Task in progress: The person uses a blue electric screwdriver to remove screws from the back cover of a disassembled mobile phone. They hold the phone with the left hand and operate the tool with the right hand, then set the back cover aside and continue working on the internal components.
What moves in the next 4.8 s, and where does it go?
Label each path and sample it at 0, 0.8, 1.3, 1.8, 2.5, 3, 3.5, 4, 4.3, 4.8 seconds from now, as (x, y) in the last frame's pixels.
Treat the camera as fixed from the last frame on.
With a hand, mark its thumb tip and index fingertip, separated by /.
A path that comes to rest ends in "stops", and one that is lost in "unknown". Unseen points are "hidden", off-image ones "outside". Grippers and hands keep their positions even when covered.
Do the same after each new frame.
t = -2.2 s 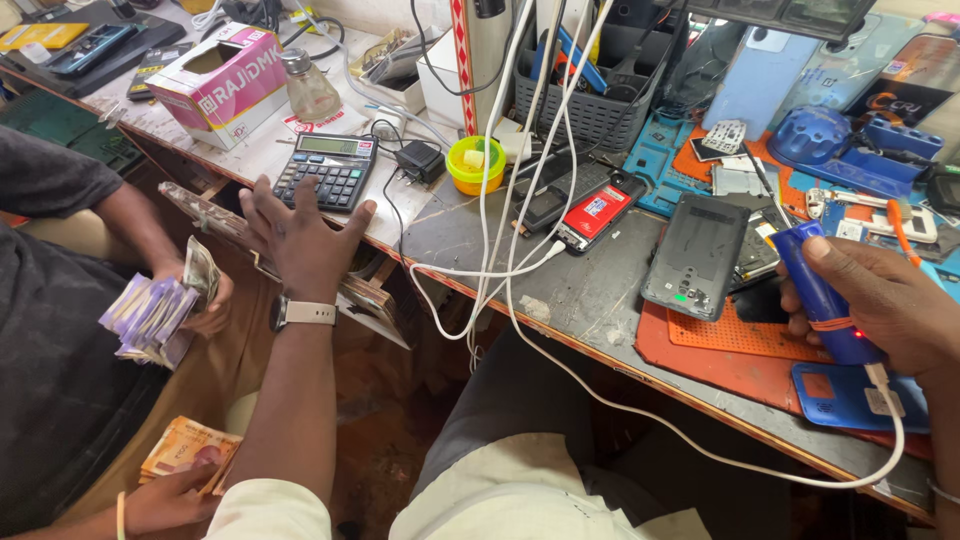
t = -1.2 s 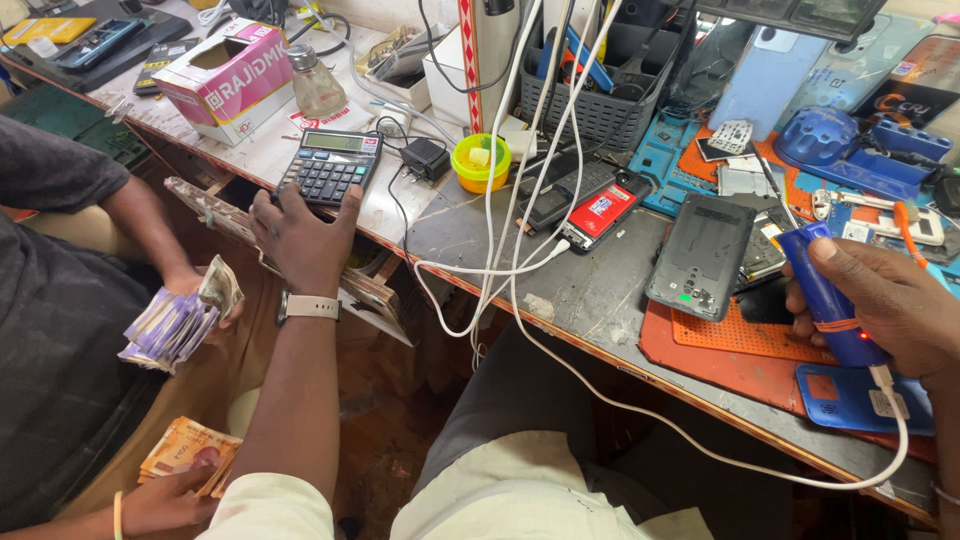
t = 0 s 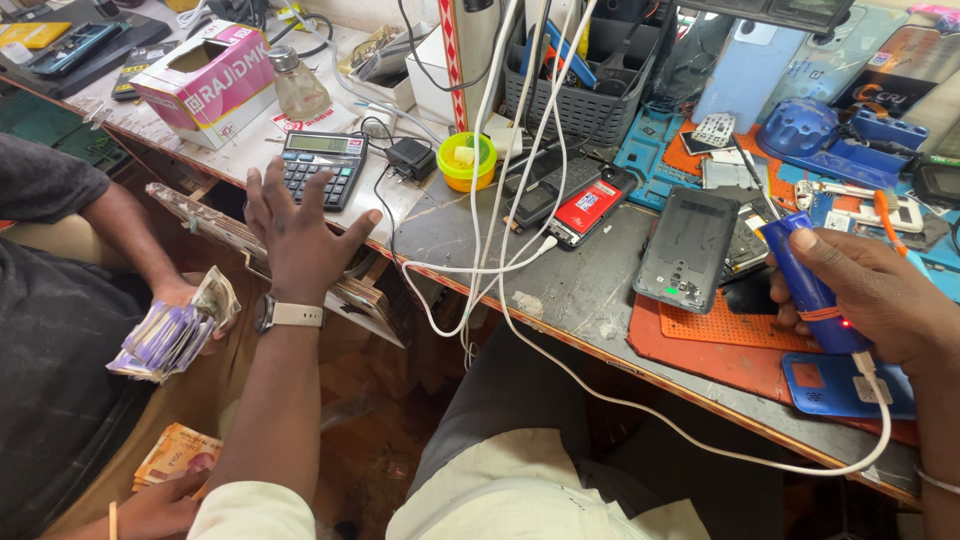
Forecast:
blue electric screwdriver: (811, 287) (830, 290) (843, 304) (833, 306) (828, 302) (826, 299) (830, 286) (822, 300) (819, 296) (809, 291)
dark grey phone back cover: (686, 249) (686, 249) (696, 256) (705, 199) (708, 210) (709, 210) (717, 214) (713, 211) (712, 215) (717, 219)
left hand: (377, 218)/(331, 177) (560, 320)/(533, 284) (739, 253)/(681, 172) (717, 158)/(714, 161) (726, 167)/(735, 163) (729, 168)/(740, 165) (734, 172)/(748, 168) (731, 167)/(741, 166) (732, 170)/(742, 168) (739, 173)/(750, 170)
right hand: (797, 232)/(782, 279) (830, 231)/(797, 278) (830, 237)/(802, 268) (820, 243)/(799, 275) (827, 234)/(795, 272) (826, 232)/(793, 271) (846, 215)/(805, 250) (822, 228)/(789, 270) (824, 226)/(787, 267) (819, 221)/(783, 252)

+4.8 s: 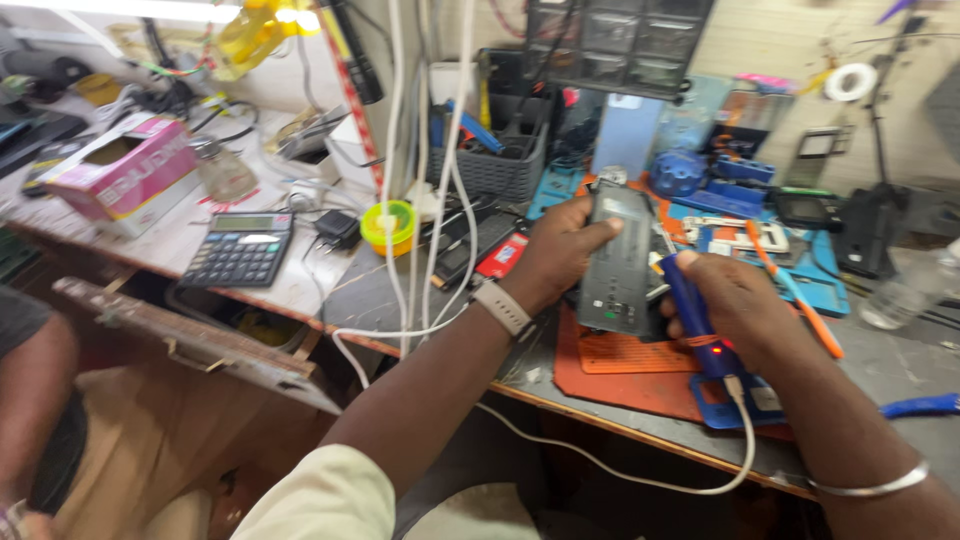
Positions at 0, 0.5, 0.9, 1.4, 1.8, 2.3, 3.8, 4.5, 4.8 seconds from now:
blue electric screwdriver: (694, 315) (721, 302) (703, 304) (704, 321) (690, 324) (690, 322) (687, 320) (721, 294) (734, 290)
dark grey phone back cover: (617, 261) (620, 257) (646, 290) (614, 246) (613, 248) (619, 250) (622, 253) (617, 311) (633, 272)
left hand: (619, 222)/(630, 219) (613, 225)/(627, 221) (645, 267)/(644, 261) (595, 205)/(577, 216) (595, 202)/(602, 203) (601, 204)/(614, 203) (608, 208)/(621, 206) (636, 266)/(649, 269) (599, 197)/(648, 220)
right hand: (689, 256)/(670, 284) (726, 237)/(698, 265) (668, 278)/(665, 259) (702, 261)/(669, 278) (678, 260)/(662, 289) (680, 258)/(660, 285) (683, 254)/(663, 289) (697, 259)/(696, 249) (706, 266)/(712, 241)

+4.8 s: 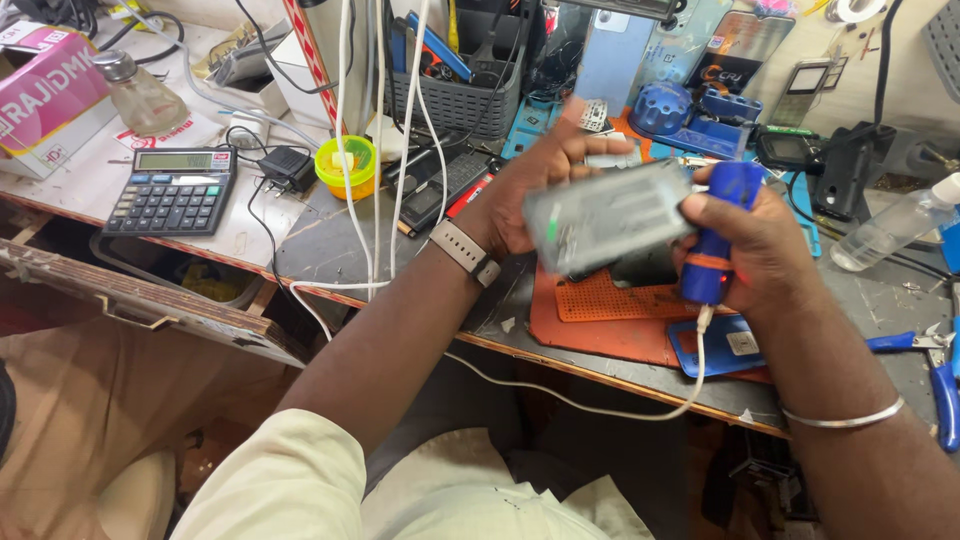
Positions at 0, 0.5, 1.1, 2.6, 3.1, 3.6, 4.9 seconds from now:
blue electric screwdriver: (718, 234) (673, 250) (656, 273) (668, 264) (673, 256) (652, 245) (637, 246)
dark grey phone back cover: (612, 216) (559, 138) (531, 125) (538, 129) (591, 185) (531, 153) (545, 158)
left hand: (582, 128)/(632, 156) (575, 141)/(581, 145) (548, 133)/(549, 132) (556, 138)/(559, 140) (600, 192)/(606, 185) (534, 137)/(542, 106) (541, 132)/(562, 123)
right hand: (692, 208)/(698, 182) (682, 186)/(653, 203) (646, 215)/(628, 236) (664, 201)/(637, 216) (642, 226)/(647, 210) (657, 177)/(622, 187) (615, 195)/(603, 198)

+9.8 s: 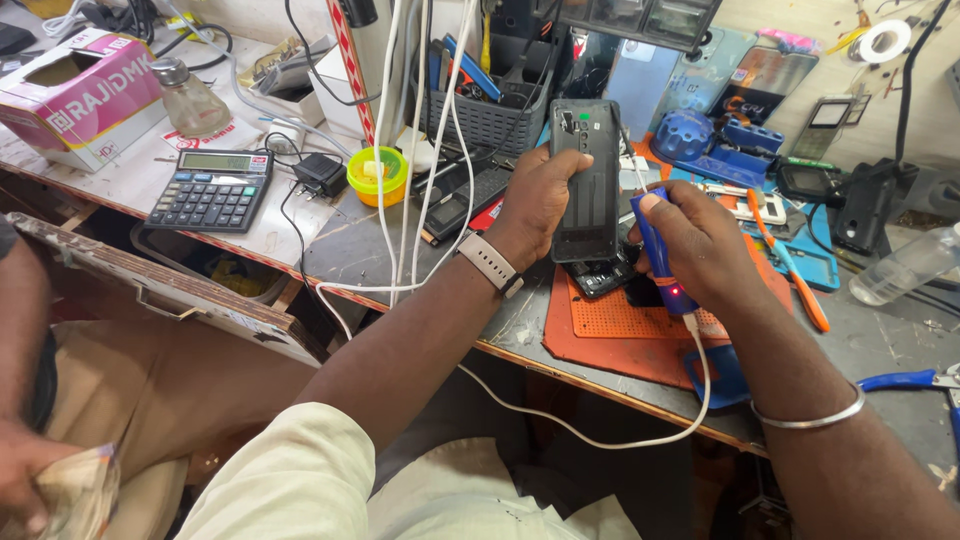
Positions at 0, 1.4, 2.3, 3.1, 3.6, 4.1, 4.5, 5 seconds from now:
blue electric screwdriver: (660, 255) (658, 259) (660, 256) (677, 232) (680, 249) (683, 244) (681, 244) (676, 248)
dark grey phone back cover: (585, 180) (583, 179) (587, 181) (621, 207) (625, 225) (626, 220) (622, 223) (618, 228)
left hand: (585, 158)/(600, 159) (582, 156)/(597, 159) (586, 159)/(601, 159) (437, 284)/(404, 238) (215, 214)/(136, 201) (236, 220)/(177, 200) (237, 221)/(170, 200) (241, 224)/(201, 212)
right hand: (650, 201)/(638, 214) (646, 202)/(634, 213) (647, 203)/(636, 209) (646, 219)/(641, 195) (646, 234)/(636, 221) stops

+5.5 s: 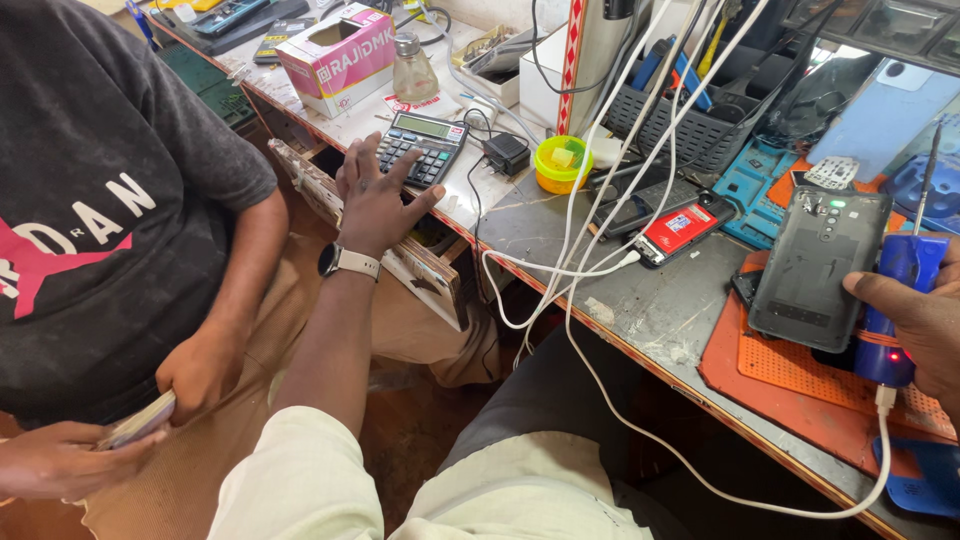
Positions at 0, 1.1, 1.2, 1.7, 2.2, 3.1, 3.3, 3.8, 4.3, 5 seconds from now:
black desk calculator: (418, 150) (418, 150) (418, 150) (418, 150) (418, 150) (418, 150) (418, 150) (398, 123) (394, 121) (439, 168)
left hand: (441, 195)/(418, 156) (426, 179)/(386, 170) (426, 180)/(388, 171) (443, 202)/(422, 179) (451, 206)/(435, 158) (453, 192)/(374, 134) (453, 187)/(362, 130) (439, 165)/(352, 121) (437, 165)/(351, 125) (435, 185)/(378, 172)
right hand: (856, 280)/(862, 254) (852, 277)/(865, 258) (853, 277)/(864, 260) (851, 278)/(858, 263) (852, 278)/(862, 262) (851, 277)/(865, 256) (852, 280)/(864, 261) (849, 273)/(877, 251) (852, 276)/(871, 254) (863, 283)/(889, 253)

